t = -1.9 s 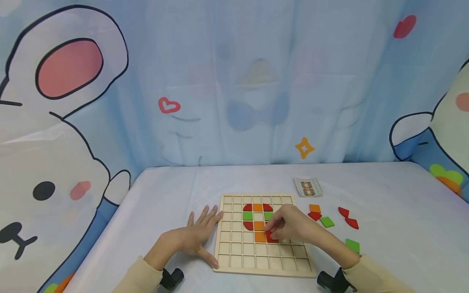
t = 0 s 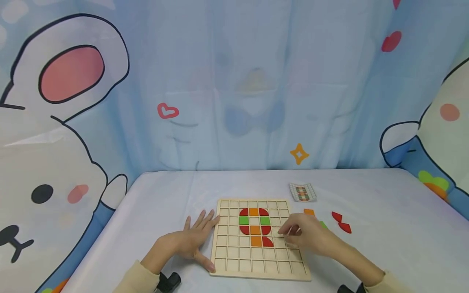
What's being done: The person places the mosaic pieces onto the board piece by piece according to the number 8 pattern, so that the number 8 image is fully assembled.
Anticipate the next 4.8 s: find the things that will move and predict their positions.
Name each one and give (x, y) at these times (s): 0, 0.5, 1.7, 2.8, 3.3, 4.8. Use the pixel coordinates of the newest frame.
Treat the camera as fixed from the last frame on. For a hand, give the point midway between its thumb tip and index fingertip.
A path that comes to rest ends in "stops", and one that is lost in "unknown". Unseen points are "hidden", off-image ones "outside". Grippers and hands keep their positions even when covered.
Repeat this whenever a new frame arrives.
red quarter-circle tile: (345, 228) (345, 228) (352, 222) (286, 229) (253, 237) (245, 241)
right hand: (293, 235) (339, 225) (350, 226) (293, 231) (263, 234) (254, 238)

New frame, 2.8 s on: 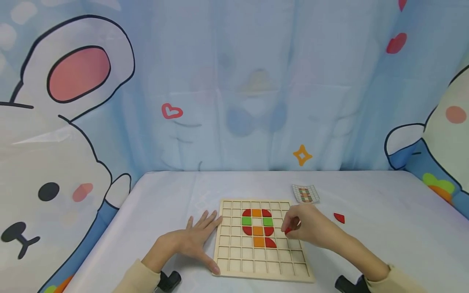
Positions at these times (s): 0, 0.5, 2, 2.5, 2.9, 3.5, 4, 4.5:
red quarter-circle tile: (289, 230) (255, 237) (247, 242) stops
right hand: (296, 232) (266, 235) (257, 238) (258, 239) (258, 238) (297, 252) (355, 246) (352, 246)

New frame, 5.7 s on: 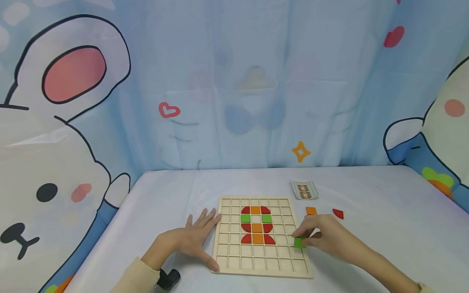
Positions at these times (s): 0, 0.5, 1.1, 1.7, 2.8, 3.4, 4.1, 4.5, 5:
green square tile: (299, 243) (271, 248) stops
green square tile: (323, 224) (323, 224) (323, 224) (323, 224) (323, 224) (321, 223) (327, 224) (330, 226) (291, 227)
right hand: (307, 239) (278, 244) (278, 247) (278, 246) (320, 232) (329, 226) (334, 224) (335, 226) (298, 224)

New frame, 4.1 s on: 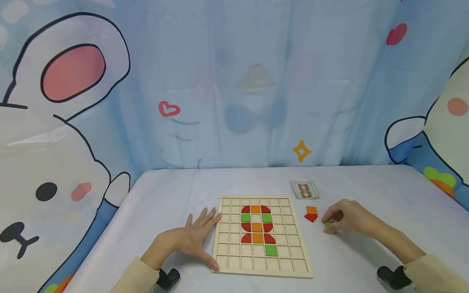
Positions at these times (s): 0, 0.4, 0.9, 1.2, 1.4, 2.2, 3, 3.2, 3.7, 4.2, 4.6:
green square tile: (328, 224) (331, 226) (292, 227) (259, 240) (251, 243) (247, 249) stops
right hand: (334, 224) (336, 226) (298, 224) (267, 236) (259, 238) (253, 244) (252, 245) (253, 245) (256, 243) (277, 237) (318, 212)

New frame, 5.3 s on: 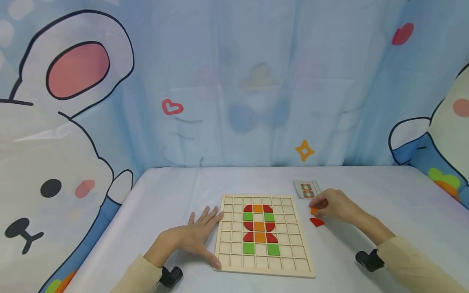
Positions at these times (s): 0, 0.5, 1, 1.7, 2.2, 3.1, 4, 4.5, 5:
orange square tile: (315, 211) (316, 212) (287, 219) (262, 260) stops
right hand: (323, 210) (324, 210) (297, 216) (270, 253) (269, 258) (273, 259) (326, 223) stops

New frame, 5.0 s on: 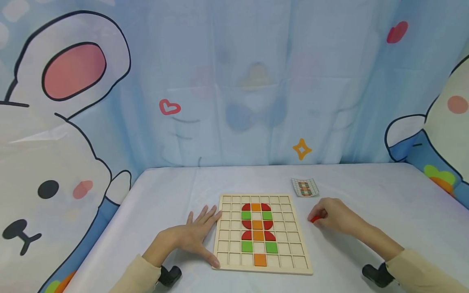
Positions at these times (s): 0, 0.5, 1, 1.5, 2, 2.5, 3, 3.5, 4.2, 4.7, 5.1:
red quarter-circle tile: (316, 218) (314, 221) (286, 243) (274, 257) stops
red quarter-circle tile: (338, 210) (338, 210) (338, 210) (338, 210) (338, 210) (338, 210) (338, 210) (338, 210) (339, 210) (328, 214) (280, 231)
right hand: (323, 219) (318, 223) (292, 243) (281, 253) (282, 255) (280, 256) (283, 249) (337, 208) (345, 210) (332, 214) (284, 231)

